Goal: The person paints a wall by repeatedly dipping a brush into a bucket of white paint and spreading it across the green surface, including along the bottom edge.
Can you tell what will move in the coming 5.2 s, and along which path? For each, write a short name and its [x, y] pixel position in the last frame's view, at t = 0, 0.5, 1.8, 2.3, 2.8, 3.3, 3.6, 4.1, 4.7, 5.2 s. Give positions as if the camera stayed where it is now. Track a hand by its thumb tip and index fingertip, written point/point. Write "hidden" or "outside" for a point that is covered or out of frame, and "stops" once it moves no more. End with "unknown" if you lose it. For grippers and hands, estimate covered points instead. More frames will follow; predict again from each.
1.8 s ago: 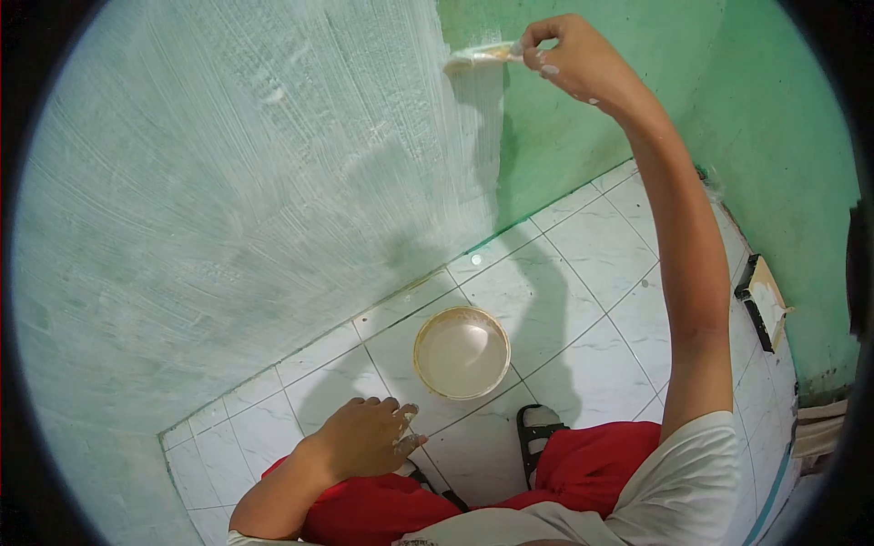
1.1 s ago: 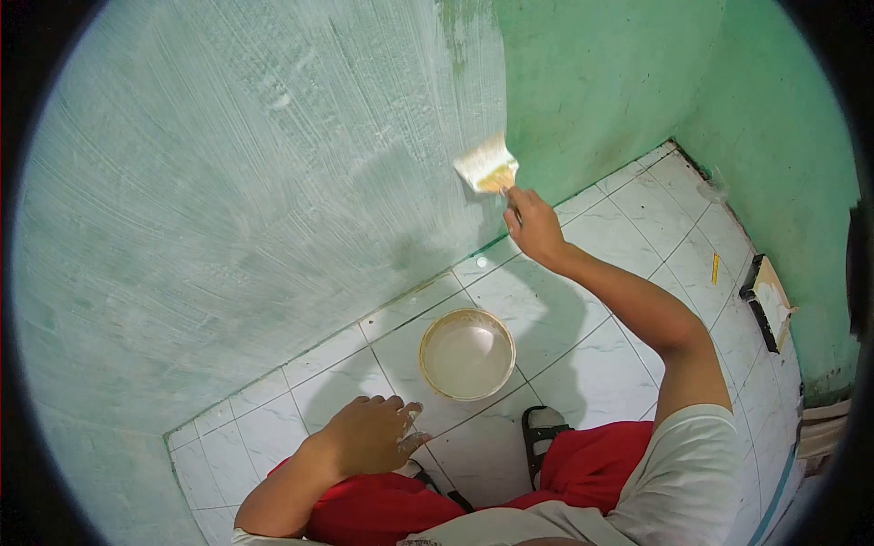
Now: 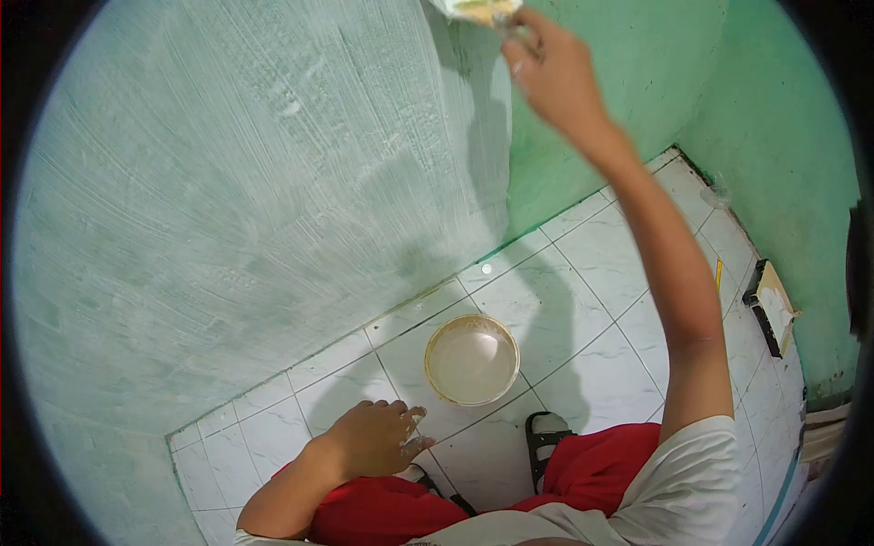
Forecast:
paintbrush: [489, 10] [500, 196] [491, 199] [516, 245] [545, 114] [527, 123] [528, 201] [531, 225] [551, 95] [544, 63]
right hand: [510, 50]/[511, 33] [516, 229]/[514, 207] [502, 232]/[499, 216] [523, 261]/[524, 250] [568, 128]/[568, 120] [536, 160]/[539, 148] [539, 228]/[541, 214] [540, 235]/[541, 228] [583, 103]/[580, 98] [562, 101]/[566, 91]

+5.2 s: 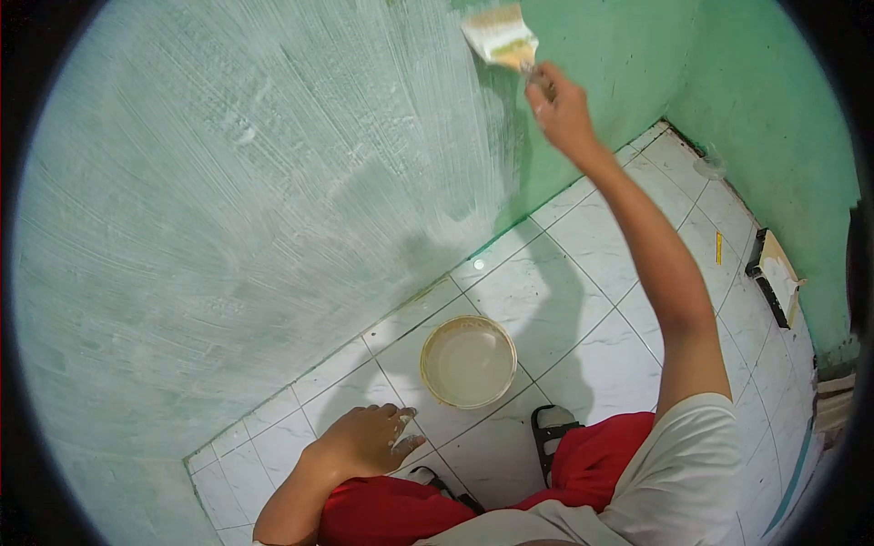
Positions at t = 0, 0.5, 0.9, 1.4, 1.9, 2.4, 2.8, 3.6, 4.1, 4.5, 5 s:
paintbrush: [509, 48] [531, 192] [515, 228] [469, 360] [459, 367] [461, 373] [450, 359] [513, 342] [569, 307] [566, 306] [564, 297]
small round paint bucket: [467, 362] [467, 362] [467, 362] [467, 362] [467, 362] [467, 362] [467, 362] [490, 354] [522, 337] [533, 330] [533, 330]
left hand: [422, 440]/[408, 417] [428, 447]/[412, 421] [425, 451]/[409, 424] [406, 460]/[395, 433] [398, 474]/[387, 445] [396, 475]/[388, 446] [386, 396]/[375, 378] [424, 334]/[453, 351] [468, 313]/[477, 337] [530, 295]/[507, 297] [516, 336]/[494, 327]
right hand: [532, 86]/[536, 75] [544, 217]/[545, 202] [541, 243]/[545, 233] [494, 357]/[482, 351] [474, 366]/[473, 363] [471, 365]/[469, 364] [470, 359]/[474, 345] [543, 336]/[535, 326] [586, 303]/[578, 299] [591, 297]/[579, 293] [589, 287]/[586, 285]

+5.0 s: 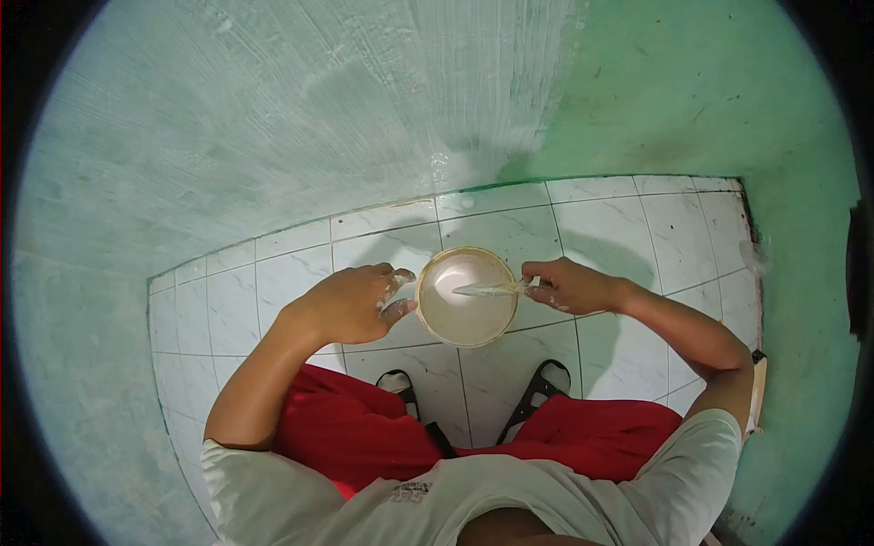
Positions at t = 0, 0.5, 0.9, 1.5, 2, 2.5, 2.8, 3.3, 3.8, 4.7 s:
paintbrush: [500, 288] [494, 288] [498, 293] [508, 294] [499, 293] [500, 300] [510, 303] [506, 306] [506, 300] [500, 298]
left hand: [411, 302]/[405, 279] [384, 317]/[381, 294] [375, 342]/[373, 312] [392, 341]/[388, 311] [390, 335]/[359, 340] [393, 326]/[368, 329] [397, 326]/[371, 327] [403, 341]/[381, 331] [407, 360]/[386, 348] [387, 323]/[375, 310]
right hand: [530, 295]/[532, 290] [527, 296]/[532, 295] [531, 298]/[533, 297] [541, 301]/[542, 301] [548, 315]/[540, 301] [545, 321]/[534, 307] [549, 327]/[542, 312] [545, 326]/[538, 311] [553, 325]/[544, 314] [540, 321]/[541, 309]

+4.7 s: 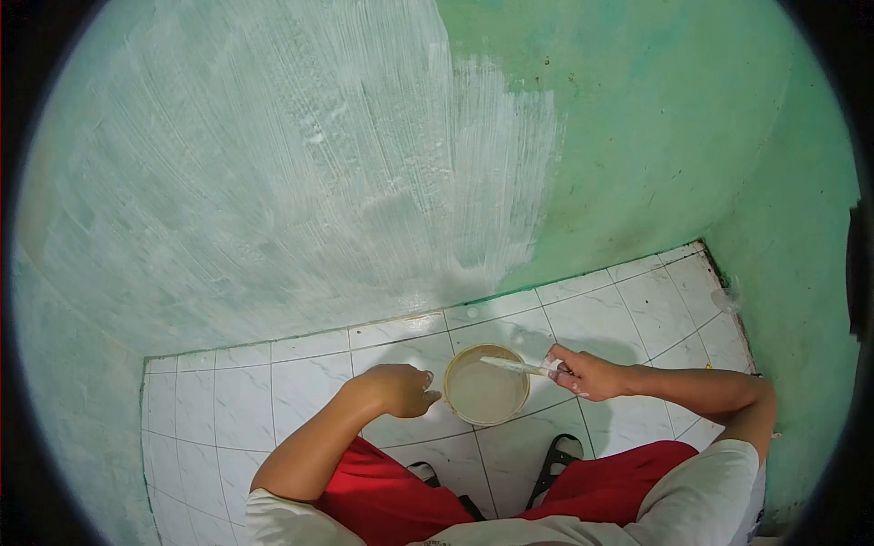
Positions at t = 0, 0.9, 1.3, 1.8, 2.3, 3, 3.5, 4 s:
paintbrush: [522, 367] outside [495, 144] hidden hidden [481, 143] hidden hidden
left hand: [437, 394]/[420, 389] [473, 400]/[466, 388] [459, 403]/[455, 388] unknown
right hand: [555, 377]/[554, 370] outside [508, 186]/[515, 159] unknown

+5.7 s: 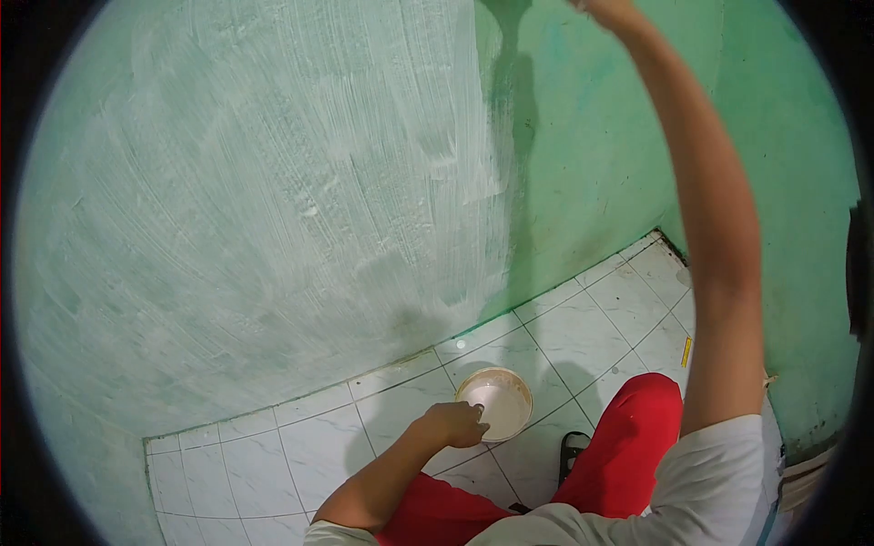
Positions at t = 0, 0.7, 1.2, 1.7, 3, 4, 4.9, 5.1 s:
paintbrush: hidden [515, 234] hidden hidden hidden [463, 142] [474, 278] [486, 287]

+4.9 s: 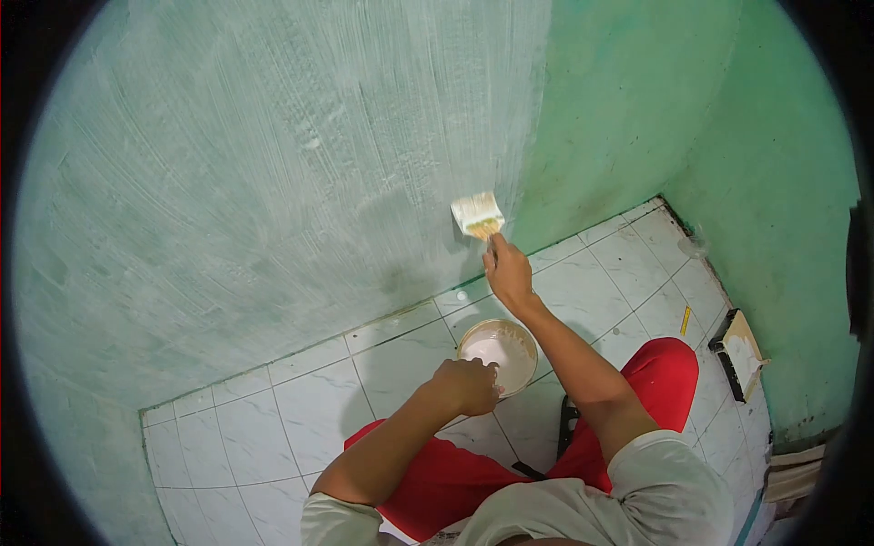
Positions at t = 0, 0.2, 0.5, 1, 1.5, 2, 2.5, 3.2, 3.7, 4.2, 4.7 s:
paintbrush: [482, 222] [494, 233] [522, 133] [551, 61] [516, 240] [518, 202] [545, 100] [515, 273] [526, 191] [513, 323] [499, 358]
left hand: [501, 390]/[485, 376] [503, 392]/[488, 376] [503, 392]/[488, 376] [496, 391]/[481, 373] [495, 394]/[480, 378] [491, 402]/[481, 381] [489, 397]/[476, 378] [498, 397]/[483, 378] [495, 398]/[483, 377] [462, 402]/[452, 387] [444, 397]/[431, 388]
right hand: [487, 250]/[492, 235] [502, 249]/[508, 239] [541, 121]/[547, 122] [561, 91]/[567, 80] [523, 262]/[525, 252] [531, 197]/[534, 194] [562, 124]/[566, 122] [522, 282]/[523, 276] [539, 194]/[542, 192] [543, 314]/[537, 308] [516, 362]/[505, 359]

